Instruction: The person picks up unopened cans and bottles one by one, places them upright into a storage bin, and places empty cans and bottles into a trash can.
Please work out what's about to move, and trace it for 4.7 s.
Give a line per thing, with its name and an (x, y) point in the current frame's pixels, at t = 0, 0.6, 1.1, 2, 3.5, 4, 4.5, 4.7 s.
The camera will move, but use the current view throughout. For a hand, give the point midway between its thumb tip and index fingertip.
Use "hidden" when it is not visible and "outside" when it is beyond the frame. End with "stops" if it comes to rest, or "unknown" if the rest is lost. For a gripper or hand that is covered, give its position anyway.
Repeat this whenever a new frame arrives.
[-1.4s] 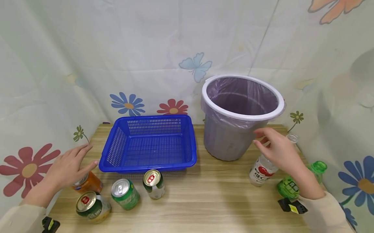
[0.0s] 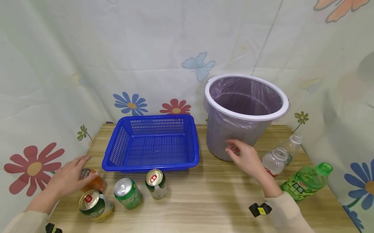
left hand: (101, 163) (102, 169) (103, 172) (102, 176) stops
right hand: (228, 145) (221, 146) (213, 144) (201, 142) (196, 143) stops

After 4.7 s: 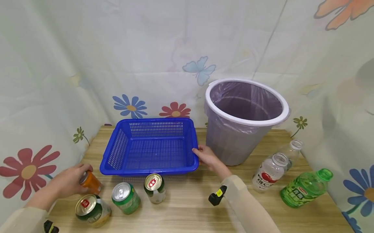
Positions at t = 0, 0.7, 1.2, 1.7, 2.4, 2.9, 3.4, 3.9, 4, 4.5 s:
orange soda can: (90, 183) (87, 175) (84, 164) (89, 156) (103, 150) (115, 148) (123, 149) (127, 149) (127, 150) (130, 148)
left hand: (98, 180) (93, 172) (91, 161) (97, 152) (111, 147) (123, 146) (131, 148) (134, 148) (134, 147) (138, 144)

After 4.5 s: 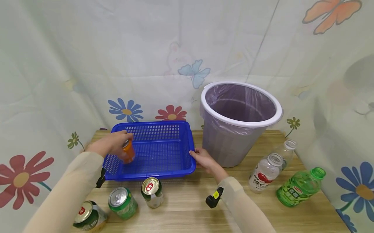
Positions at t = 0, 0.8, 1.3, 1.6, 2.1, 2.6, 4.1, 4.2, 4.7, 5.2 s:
orange soda can: (127, 151) (128, 151) (129, 150) (128, 150) (129, 148) (129, 147) (131, 140) stops
left hand: (134, 148) (135, 148) (136, 147) (135, 146) (136, 145) (136, 144) (137, 135) stops

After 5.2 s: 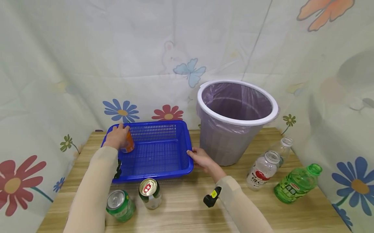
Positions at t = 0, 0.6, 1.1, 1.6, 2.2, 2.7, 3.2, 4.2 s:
left hand: (134, 135) (136, 134) (140, 131) (143, 134) (144, 141) (143, 149) (141, 159) (129, 183)

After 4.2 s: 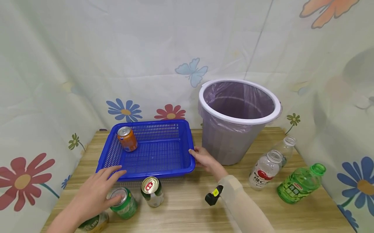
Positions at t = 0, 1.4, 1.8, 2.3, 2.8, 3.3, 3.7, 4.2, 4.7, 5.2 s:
dark green and gold can: (95, 222) (95, 222) (95, 222) (95, 222) (97, 215) (97, 215) (97, 215) (97, 214) (100, 213) (95, 214)
left hand: (131, 181) (110, 203) (107, 205) (106, 211) (106, 212) (105, 213) (106, 212) stops

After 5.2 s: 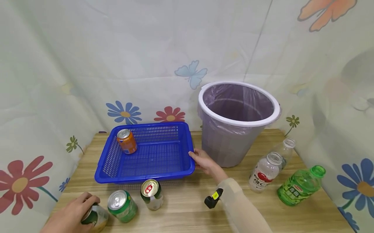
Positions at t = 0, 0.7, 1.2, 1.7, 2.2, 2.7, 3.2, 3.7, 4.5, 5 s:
dark green and gold can: (95, 217) (94, 216) (92, 214) (92, 211) (90, 206) (90, 195) (98, 184) (106, 177) (117, 165) (120, 160)
left hand: (104, 213) (103, 212) (102, 209) (102, 208) (100, 203) (100, 192) (107, 180) (115, 174) (125, 161) (128, 156)

